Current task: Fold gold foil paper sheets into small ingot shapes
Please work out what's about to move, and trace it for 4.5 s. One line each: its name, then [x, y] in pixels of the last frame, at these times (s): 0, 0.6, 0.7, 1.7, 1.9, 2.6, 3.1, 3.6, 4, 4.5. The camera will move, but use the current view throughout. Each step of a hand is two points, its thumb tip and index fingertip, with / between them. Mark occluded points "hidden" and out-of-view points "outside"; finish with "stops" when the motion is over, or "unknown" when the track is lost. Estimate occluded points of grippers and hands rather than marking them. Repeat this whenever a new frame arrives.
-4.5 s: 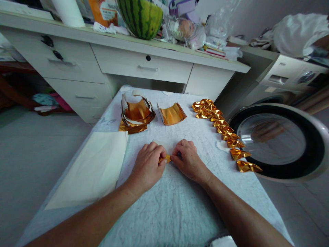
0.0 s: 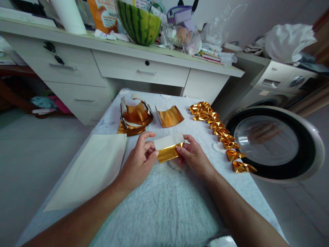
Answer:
gold foil paper sheet with white backing: [169, 148] [169, 150] [168, 150] [166, 154] stops
left hand: [157, 151]/[156, 138] [159, 157]/[165, 156] [161, 159]/[165, 161] [164, 169]/[164, 174] [164, 169]/[165, 172] [161, 167]/[163, 170] [161, 166]/[161, 170] stops
right hand: [176, 146]/[179, 141] [176, 149]/[176, 139] [175, 149]/[174, 139] [178, 167]/[171, 165] [171, 169]/[168, 167] [171, 166]/[170, 168] [166, 164]/[167, 166] stops

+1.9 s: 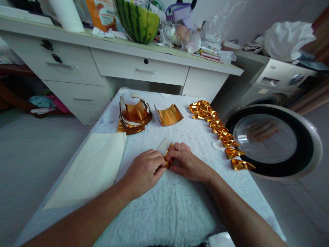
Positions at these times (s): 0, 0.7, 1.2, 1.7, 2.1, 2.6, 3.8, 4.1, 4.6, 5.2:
left hand: [164, 167]/[164, 170] [160, 165]/[162, 168] [161, 164]/[161, 168] [159, 163]/[160, 168] [159, 163]/[160, 168] [158, 163]/[159, 168] [160, 160]/[165, 159] stops
right hand: [171, 167]/[168, 165] [171, 165]/[169, 166] [165, 162]/[167, 165] [167, 160]/[168, 164] [167, 159]/[167, 163] [166, 160]/[167, 162] [166, 159]/[167, 162] [165, 160]/[167, 162] [165, 160]/[168, 160] [169, 160]/[167, 156]

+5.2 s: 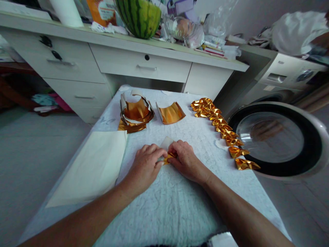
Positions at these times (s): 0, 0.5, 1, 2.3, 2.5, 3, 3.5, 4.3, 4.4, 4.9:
gold foil paper sheet with white backing: [167, 152] [168, 153] [168, 152] [169, 151] [169, 151] [167, 150] [167, 149] [166, 144] stops
left hand: [162, 161]/[168, 158] [162, 161]/[168, 159] [162, 162]/[168, 158] [166, 160]/[169, 159] [165, 160]/[168, 159] [163, 159]/[165, 142] [162, 160]/[161, 137] [156, 143]/[151, 143] [157, 144]/[155, 143] [156, 144]/[158, 142]
right hand: [170, 158]/[169, 154] [174, 158]/[165, 150] [166, 161]/[168, 148] [178, 146]/[176, 142] [176, 146]/[176, 144] [175, 148]/[175, 147] [175, 147]/[173, 145] [170, 148]/[178, 146] [170, 148]/[177, 146] [168, 151]/[173, 148]

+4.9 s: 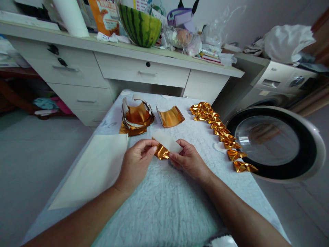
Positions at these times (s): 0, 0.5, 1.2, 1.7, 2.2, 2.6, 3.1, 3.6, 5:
gold foil paper sheet with white backing: [164, 147] [162, 146] [162, 153] stops
left hand: [157, 147]/[158, 145] [159, 150]/[157, 137] [159, 153]/[165, 146] [157, 158]/[158, 159] [158, 163]/[160, 165] [159, 163]/[159, 166] [159, 165]/[161, 164] stops
right hand: [168, 154]/[173, 151] [172, 157]/[173, 140] [167, 166]/[163, 170] [165, 166]/[161, 168] [164, 162]/[166, 165] [165, 162]/[166, 164] [166, 162]/[165, 158] [168, 161]/[167, 163] [173, 161]/[169, 145]

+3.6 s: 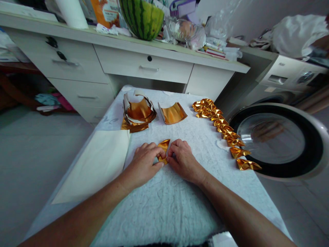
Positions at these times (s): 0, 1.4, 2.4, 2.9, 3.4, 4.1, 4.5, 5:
left hand: [161, 162]/[164, 159] [160, 163]/[164, 160] [154, 158]/[161, 159] [153, 151]/[160, 153] [160, 153]/[163, 153] [164, 163]/[164, 160] [165, 163]/[164, 161] [165, 165]/[168, 157]
right hand: [170, 158]/[169, 159] [174, 158]/[171, 142] [174, 147]/[172, 147] [175, 151]/[174, 152] [177, 164]/[175, 158] [178, 165]/[172, 159] [175, 170]/[172, 159] [180, 167]/[173, 159]

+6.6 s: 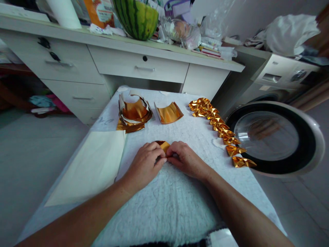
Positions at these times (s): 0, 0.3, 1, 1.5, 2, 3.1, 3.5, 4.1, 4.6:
right hand: [168, 158]/[168, 159] [175, 156]/[167, 154] [169, 157]/[169, 159] [171, 158]/[170, 160] [170, 159]/[169, 155] [172, 158]/[169, 155] [169, 158]/[169, 156] [167, 158]/[168, 155] [171, 158]/[161, 143]

